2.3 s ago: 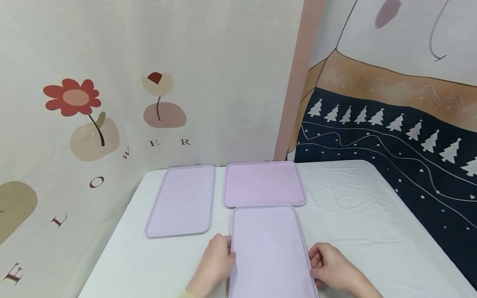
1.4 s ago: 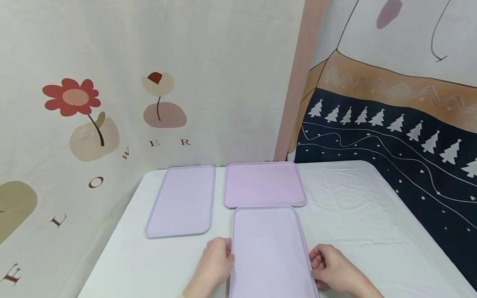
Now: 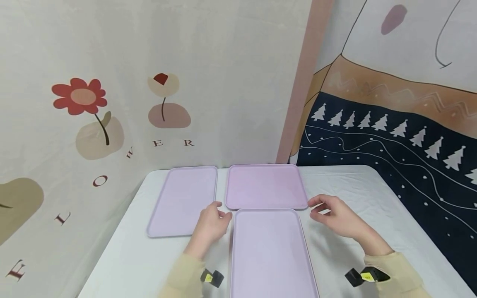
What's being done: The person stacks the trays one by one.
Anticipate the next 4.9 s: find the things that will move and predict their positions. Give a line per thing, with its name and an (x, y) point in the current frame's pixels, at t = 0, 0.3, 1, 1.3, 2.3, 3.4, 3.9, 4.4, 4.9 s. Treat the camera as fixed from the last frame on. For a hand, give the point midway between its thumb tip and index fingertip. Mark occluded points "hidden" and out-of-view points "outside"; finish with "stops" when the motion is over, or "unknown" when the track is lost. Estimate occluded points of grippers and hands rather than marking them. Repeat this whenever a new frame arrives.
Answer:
left hand: (219, 209) (218, 206) (218, 206) (219, 209) (226, 222) stops
right hand: (302, 210) (302, 200) (296, 188) (294, 181) (281, 167) (273, 167) (273, 168) (282, 203) (289, 211)

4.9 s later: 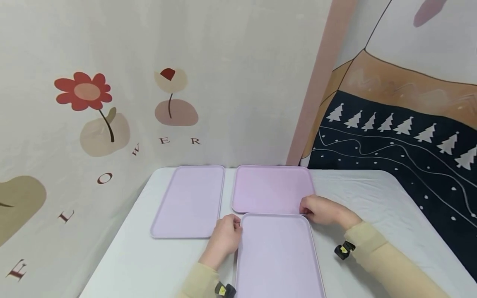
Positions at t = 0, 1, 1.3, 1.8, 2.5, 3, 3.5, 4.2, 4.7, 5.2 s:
pink-purple tray: (273, 190) (273, 188) (274, 189) (272, 189) (270, 195) (265, 205) (267, 217) (272, 228) (278, 234) (277, 235)
left hand: (233, 226) (241, 208) (243, 205) (243, 198) (238, 197) (232, 201) (225, 206) (226, 209) (230, 211) (227, 207)
right hand: (299, 217) (298, 211) (296, 214) (293, 217) (283, 230) (287, 213) (298, 200) (296, 206) (299, 212) (302, 214)

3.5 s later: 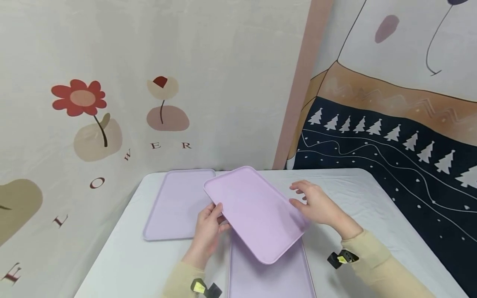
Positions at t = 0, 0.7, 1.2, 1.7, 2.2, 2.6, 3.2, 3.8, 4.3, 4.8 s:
pink-purple tray: (257, 212) (262, 222) (267, 228) (266, 228) (265, 232) (268, 240) (272, 251) (271, 254) stops
left hand: (217, 204) (219, 207) (222, 209) (219, 205) (220, 208) (224, 218) (228, 229) (228, 233) (227, 235) (227, 239)
right hand: (284, 195) (283, 201) (286, 206) (289, 208) (290, 217) (294, 228) (297, 244) (297, 252) (298, 256) (298, 256)

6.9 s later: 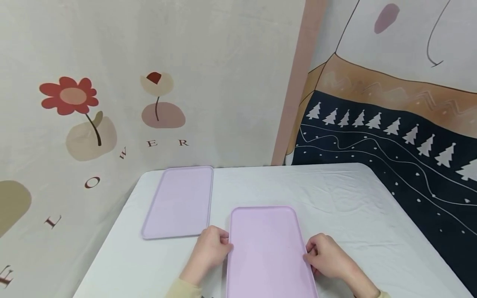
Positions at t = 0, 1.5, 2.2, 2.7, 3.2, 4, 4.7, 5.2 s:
pink-purple tray: (268, 258) (248, 261) stops
left hand: (223, 242) (186, 208) (152, 199) (140, 200) (139, 202) (144, 202) stops
right hand: (299, 259) (293, 215) (253, 195) (232, 186) (217, 189) (207, 195) (203, 200) (205, 202)

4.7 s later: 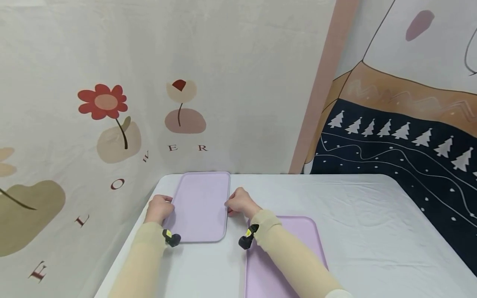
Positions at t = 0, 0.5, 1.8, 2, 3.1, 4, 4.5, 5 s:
lavender tray: (200, 206) (200, 206) (207, 198) (210, 197) (239, 195) (264, 205) (273, 214) (280, 223)
left hand: (163, 205) (163, 205) (169, 194) (171, 193) (196, 189) (217, 198) (226, 205) (232, 213)
right hand: (221, 205) (222, 207) (232, 198) (235, 197) (262, 194) (290, 203) (300, 214) (308, 225)

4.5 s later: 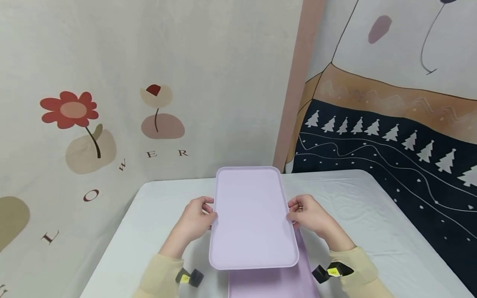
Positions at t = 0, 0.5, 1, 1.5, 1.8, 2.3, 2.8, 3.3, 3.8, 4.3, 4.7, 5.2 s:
lavender tray: (251, 215) (258, 224) (263, 239) (266, 249) (268, 254) (270, 259) (271, 262) (270, 264) (270, 265) (270, 266) stops
left hand: (207, 209) (213, 217) (218, 230) (220, 240) (222, 246) (225, 254) (225, 259) (223, 261) (223, 263) stops
right hand: (281, 213) (288, 224) (294, 237) (299, 249) (301, 256) (303, 263) (304, 266) (304, 269) (304, 271) (305, 272) stops

